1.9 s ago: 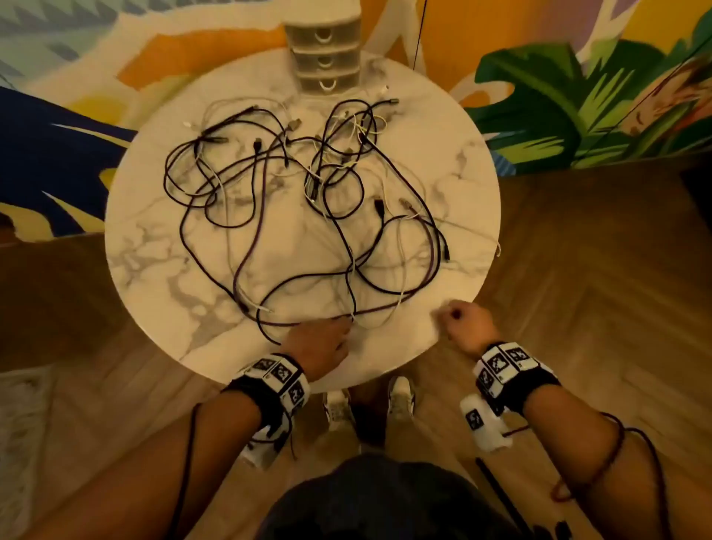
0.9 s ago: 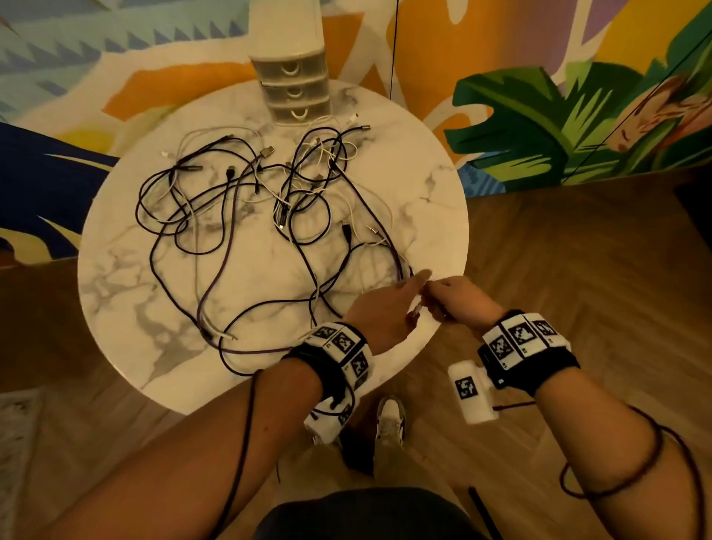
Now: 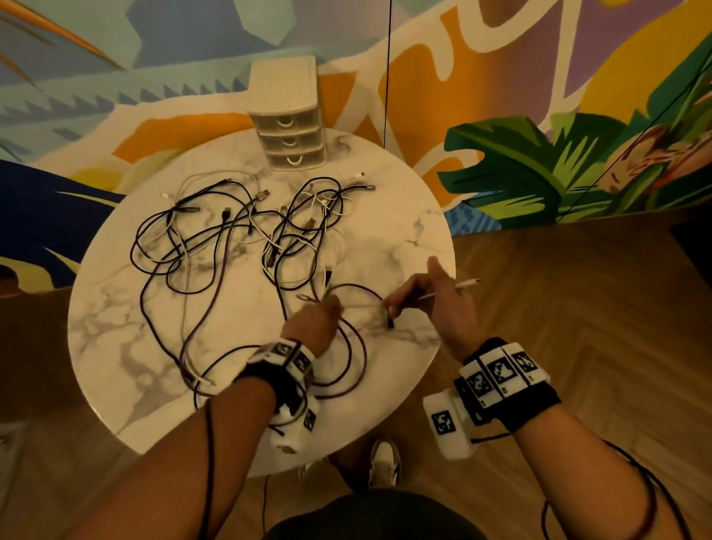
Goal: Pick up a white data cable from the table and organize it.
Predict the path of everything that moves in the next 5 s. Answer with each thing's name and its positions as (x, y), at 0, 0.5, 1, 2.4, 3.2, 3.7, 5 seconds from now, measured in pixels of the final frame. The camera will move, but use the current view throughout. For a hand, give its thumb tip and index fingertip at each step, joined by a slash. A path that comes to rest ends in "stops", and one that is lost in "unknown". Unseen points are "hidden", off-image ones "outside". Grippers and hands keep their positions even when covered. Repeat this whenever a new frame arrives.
white data cable: (384, 301) (413, 280) (348, 272) (376, 233) (395, 244) (420, 280) (486, 311)
left hand: (343, 306)/(339, 307) (353, 263)/(348, 273) (323, 284)/(316, 284) (298, 303)/(291, 274) (293, 263)/(302, 271) (365, 352)/(337, 353) (498, 276)/(489, 274)
right hand: (434, 257)/(397, 302) (460, 276)/(423, 334) (367, 256)/(389, 283) (425, 193)/(433, 213) (454, 217)/(454, 248) (491, 195)/(486, 226) (468, 321)/(452, 311)

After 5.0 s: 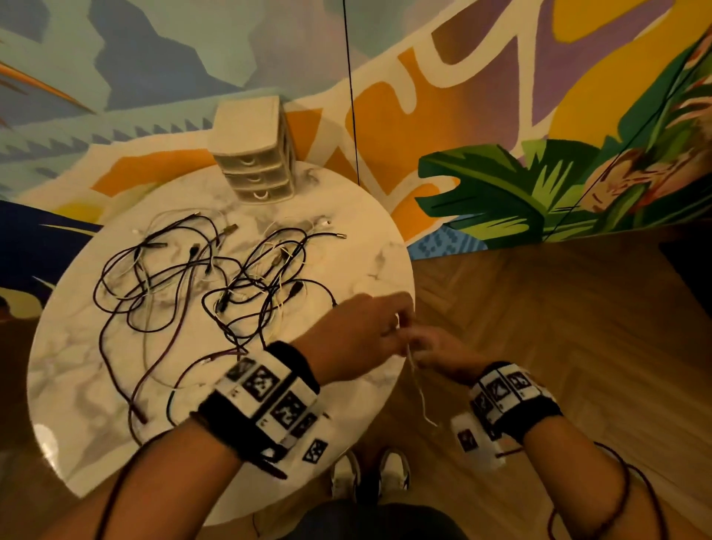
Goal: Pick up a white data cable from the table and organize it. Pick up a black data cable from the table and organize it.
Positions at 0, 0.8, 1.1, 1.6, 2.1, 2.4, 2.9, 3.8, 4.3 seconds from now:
white data cable: (413, 362) (428, 338) (432, 331) (446, 346) (373, 312) (346, 298) (431, 269) (363, 334) (349, 336)
black data cable: (300, 281) (300, 281) (300, 281) (313, 301) (307, 327) (303, 319) (291, 287) (280, 317) (276, 308)
left hand: (416, 331)/(408, 328) (432, 322)/(430, 320) (372, 323)/(372, 313) (357, 327)/(354, 320) (351, 392)/(356, 375) (319, 351)/(321, 352) (234, 302)/(241, 311) (229, 349)/(237, 342) (240, 336)/(243, 334)
right hand: (408, 366)/(396, 354) (397, 351)/(388, 339) (404, 310)/(406, 343) (422, 323)/(418, 358) (347, 312)/(357, 336) (315, 289)/(339, 320) (416, 248)/(408, 272) (352, 255)/(321, 283) (344, 263)/(311, 284)

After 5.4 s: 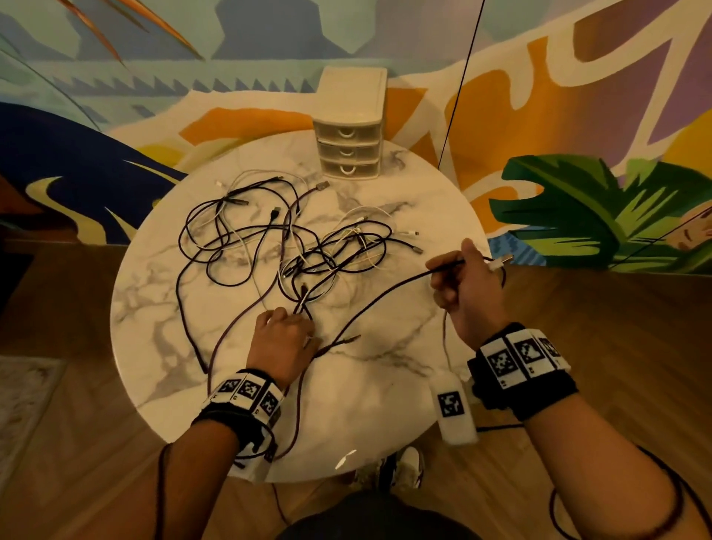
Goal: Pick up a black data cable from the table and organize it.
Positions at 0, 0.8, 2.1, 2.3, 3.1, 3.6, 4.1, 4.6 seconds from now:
white data cable: (445, 328) (456, 306) (479, 303) (482, 302) (501, 407) (562, 392) hidden hidden
black data cable: (378, 296) (424, 273) (418, 296) (453, 309) (491, 349) (564, 329) (576, 320) (604, 278)
left hand: (321, 338)/(310, 341) (406, 339)/(403, 345) (414, 294)/(396, 311) (433, 313)/(424, 308) (496, 316)/(497, 325) (578, 331)/(572, 318) (617, 320)/(584, 304) (653, 273)/(637, 301)
right hand: (467, 241)/(430, 265) (514, 210)/(466, 218) (432, 261)/(425, 299) (469, 273)/(485, 314) (507, 336)/(488, 347) (526, 334)/(539, 343) (543, 320)/(529, 315) (560, 298)/(547, 285)

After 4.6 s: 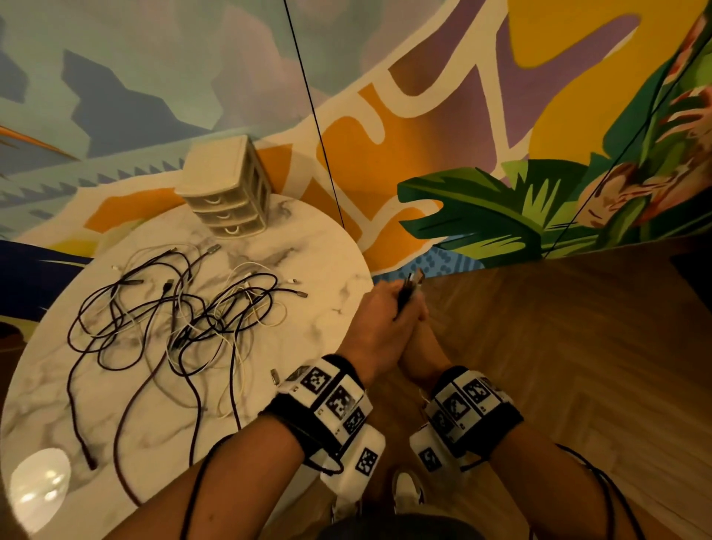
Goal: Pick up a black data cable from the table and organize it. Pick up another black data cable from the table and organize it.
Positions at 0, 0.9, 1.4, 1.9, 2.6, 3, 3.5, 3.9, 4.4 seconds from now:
black data cable: (405, 296) (428, 295) (410, 386) (400, 415) (345, 387) (354, 342) (332, 338) (301, 333) (293, 309)
dark reddish-black braided cable: (117, 451) (117, 451) (117, 451) (117, 451) (138, 488) (250, 408) (277, 358) (265, 370) (285, 326)
left hand: (422, 288)/(422, 316) (459, 276)/(452, 304) (438, 286)/(427, 271) (436, 329)/(410, 329) (293, 439)/(290, 426) (213, 432)/(221, 429) (211, 395)/(203, 406) (199, 400)/(202, 406) (232, 343)/(230, 350)
right hand: (386, 321)/(375, 311) (398, 362)/(404, 340) unknown

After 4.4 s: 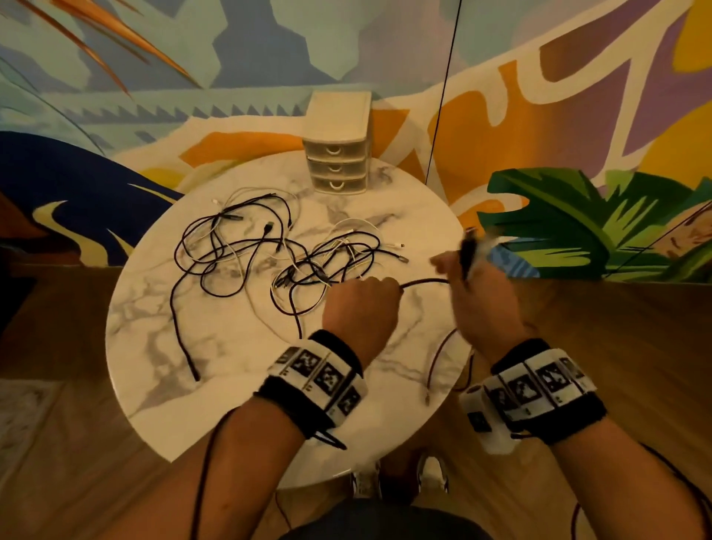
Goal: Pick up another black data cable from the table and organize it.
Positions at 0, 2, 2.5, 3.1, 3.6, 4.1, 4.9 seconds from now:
black data cable: (467, 262) (601, 300) (601, 298) (607, 284) (577, 329) (591, 341) (568, 319)
dark reddish-black braided cable: (427, 281) outside outside outside outside outside outside
left hand: (395, 284)/(383, 291) (643, 299)/(614, 294) (656, 290)/(614, 285) (670, 292)/(640, 275) outside outside (615, 259)/(593, 254)

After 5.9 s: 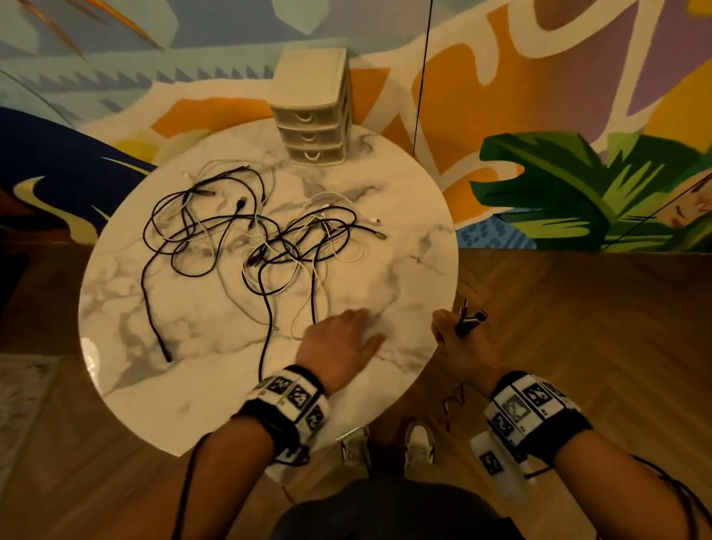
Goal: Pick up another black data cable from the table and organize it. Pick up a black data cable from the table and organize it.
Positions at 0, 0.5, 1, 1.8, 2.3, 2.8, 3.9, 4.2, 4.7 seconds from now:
black data cable: (464, 328) (387, 315) (417, 270) (361, 269) (374, 310) (384, 318) (445, 270) (510, 262) (423, 304)
dark reddish-black braided cable: (454, 395) (394, 311) (404, 349) (377, 342) (388, 384) (396, 390) (439, 359) (446, 347) (435, 298)
thick black data cable: (265, 351) (339, 314) (324, 337) (328, 343) (346, 331) (336, 319) (402, 424) (409, 416) (401, 421)
left hand: (387, 333)/(367, 321) (365, 358)/(359, 350) (260, 312)/(257, 318) (278, 283)/(288, 288) (259, 255)/(263, 257) (243, 207)/(251, 208) (421, 217)/(446, 223) (338, 345)/(358, 322) (381, 292)/(382, 285)
right hand: (432, 307)/(439, 337) (358, 312)/(356, 343) (390, 262)/(376, 285) (328, 273)/(330, 293) (345, 310)/(346, 329) (369, 324)/(364, 337) (404, 258)/(396, 304) (458, 242)/(448, 284) (387, 290)/(384, 331)

